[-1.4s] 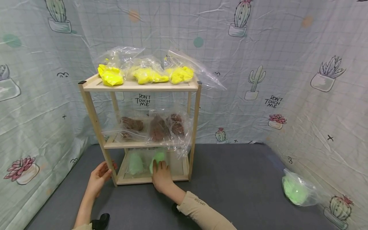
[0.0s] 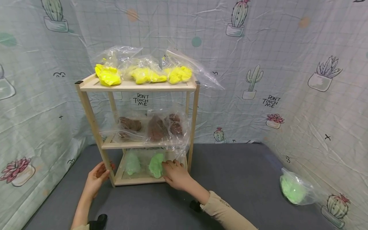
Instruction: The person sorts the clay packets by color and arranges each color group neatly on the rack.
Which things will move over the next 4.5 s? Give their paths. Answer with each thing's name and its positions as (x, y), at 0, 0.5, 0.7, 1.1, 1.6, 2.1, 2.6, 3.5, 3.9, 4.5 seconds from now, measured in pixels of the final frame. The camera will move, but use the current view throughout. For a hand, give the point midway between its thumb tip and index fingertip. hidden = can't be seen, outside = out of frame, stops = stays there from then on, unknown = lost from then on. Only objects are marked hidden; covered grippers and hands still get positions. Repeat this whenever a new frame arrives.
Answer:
pale green clay in clear bag: (294, 189) (294, 189) (294, 189) (294, 189) (294, 189) (291, 183) (289, 183) (286, 179) (275, 176) (258, 172)
right hand: (161, 170) (186, 178) (197, 181) (225, 183) (277, 176) (291, 181) (285, 187) (280, 186) (271, 180) (257, 179)

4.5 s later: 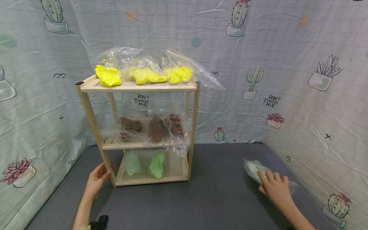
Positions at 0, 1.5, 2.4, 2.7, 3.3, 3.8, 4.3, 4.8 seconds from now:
pale green clay in clear bag: (259, 172) (201, 181) (164, 171) (164, 166) (173, 159) stops
right hand: (258, 179) (207, 189) (163, 178) (161, 167) (165, 158) (161, 165) (167, 174) (167, 169)

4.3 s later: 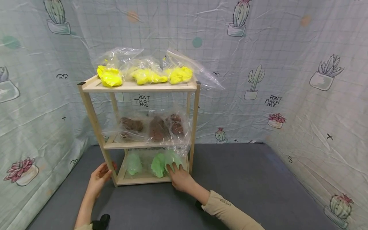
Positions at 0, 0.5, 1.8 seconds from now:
right hand: (168, 174) (168, 168) (185, 180)

